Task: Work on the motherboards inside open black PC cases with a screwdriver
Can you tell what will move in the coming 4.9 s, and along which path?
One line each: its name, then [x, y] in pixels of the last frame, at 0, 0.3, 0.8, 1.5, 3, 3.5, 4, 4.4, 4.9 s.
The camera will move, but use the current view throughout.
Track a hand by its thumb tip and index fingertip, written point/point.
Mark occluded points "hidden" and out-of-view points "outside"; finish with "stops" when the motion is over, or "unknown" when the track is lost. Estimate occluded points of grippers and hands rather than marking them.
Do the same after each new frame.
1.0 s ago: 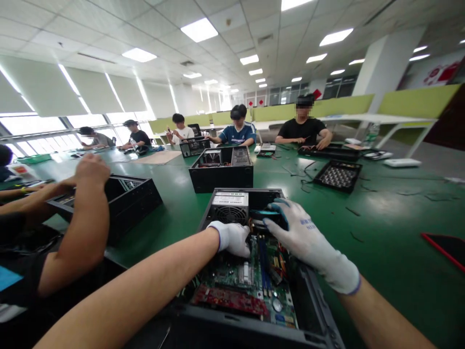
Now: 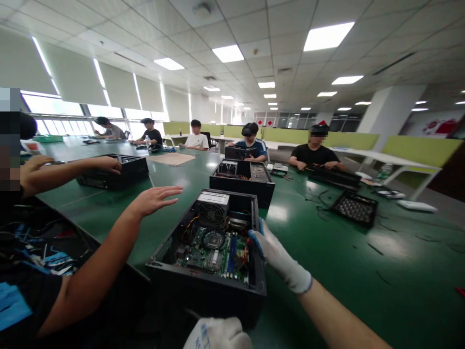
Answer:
black PC case with green motherboard: [214, 254] [176, 233] [137, 204] stops
large black PC case with blue motherboard: [242, 181] [242, 181] [241, 182] [244, 191] [305, 317] [299, 317] [295, 316] [299, 316] [283, 318]
square black CPU cooler fan: hidden hidden hidden hidden [277, 263] [267, 261] [279, 244] [280, 240] [278, 243]
left hand: [169, 189]/[188, 194] [224, 278]/[224, 269] [222, 284]/[224, 276] [170, 224]/[171, 222] outside outside outside outside [270, 270]/[266, 262]
right hand: [251, 226]/[248, 216] [212, 208]/[214, 203] [238, 189]/[240, 182] [242, 196]/[248, 190] outside [272, 278]/[272, 254] [281, 258]/[282, 239] [289, 258]/[284, 247] [284, 258]/[280, 248]

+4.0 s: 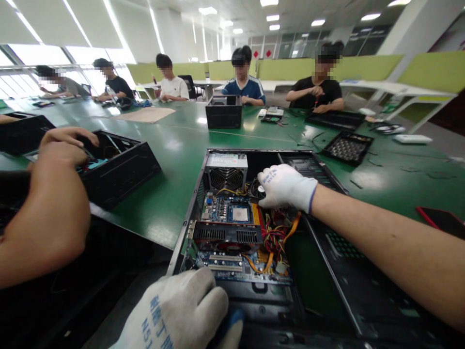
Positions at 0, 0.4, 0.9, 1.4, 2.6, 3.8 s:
left hand: [227, 308]/[215, 317] [226, 297]/[230, 302] [248, 214]/[246, 208] [239, 217]/[245, 206] [241, 219]/[244, 207] [242, 222]/[245, 209]
right hand: [260, 203]/[263, 186] [268, 202]/[265, 192] [264, 203]/[261, 194] [258, 204]/[257, 194] stops

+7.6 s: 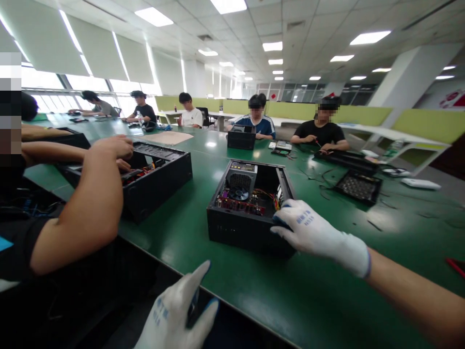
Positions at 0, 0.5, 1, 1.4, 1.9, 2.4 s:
black PC case with dark brown motherboard: [248, 206] [301, 260] [309, 284] [314, 298] [310, 296] [314, 293]
round CPU fan with teal logo: [239, 194] [239, 194] [239, 194] [264, 245] [273, 242] [300, 228]
left hand: [210, 299]/[209, 261] [295, 315]/[284, 300] outside outside outside outside
right hand: [271, 226]/[279, 225] [364, 343]/[357, 339] unknown

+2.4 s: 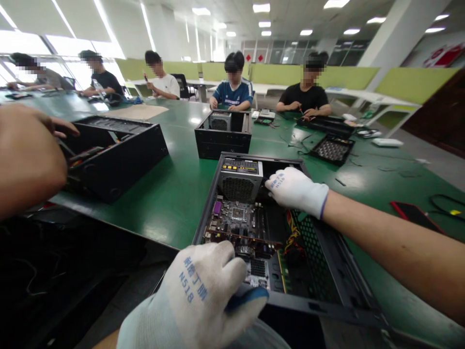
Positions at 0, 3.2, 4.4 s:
black PC case with dark brown motherboard: [265, 238] [250, 244] [250, 244]
left hand: [256, 288]/[237, 290] [241, 215]/[245, 207] [240, 218]/[243, 209]

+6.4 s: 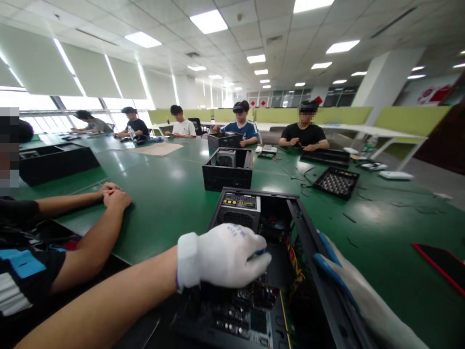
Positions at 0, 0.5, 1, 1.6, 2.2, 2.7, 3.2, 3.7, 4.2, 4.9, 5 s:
black PC case with dark brown motherboard: [254, 276] [164, 222] [113, 192] stops
black PC case with black motherboard: [228, 169] [228, 169] [228, 169] [229, 173] [234, 206] [252, 236] [260, 255] [259, 260] [262, 268] [259, 264] [259, 264]
round CPU fan with yellow logo: hidden hidden hidden hidden [240, 238] [240, 238] [240, 238] [240, 238] [239, 239] [254, 230] [262, 228]

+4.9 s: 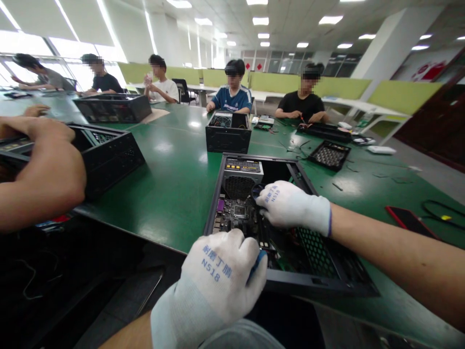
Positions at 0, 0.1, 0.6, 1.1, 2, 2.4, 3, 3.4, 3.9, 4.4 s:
black PC case with black motherboard: [267, 225] [267, 225] [268, 224] [277, 224] [258, 230] stops
round CPU fan with yellow logo: [259, 196] [266, 194] [270, 182] hidden hidden hidden hidden hidden hidden hidden
left hand: [261, 253]/[250, 263] [261, 253]/[250, 263] [258, 252]/[248, 264] [255, 248]/[255, 247] [239, 218]/[246, 205] stops
right hand: [263, 211]/[264, 210] [271, 207]/[272, 207] [270, 189]/[271, 186] [281, 189]/[280, 186] [282, 194]/[280, 188] stops

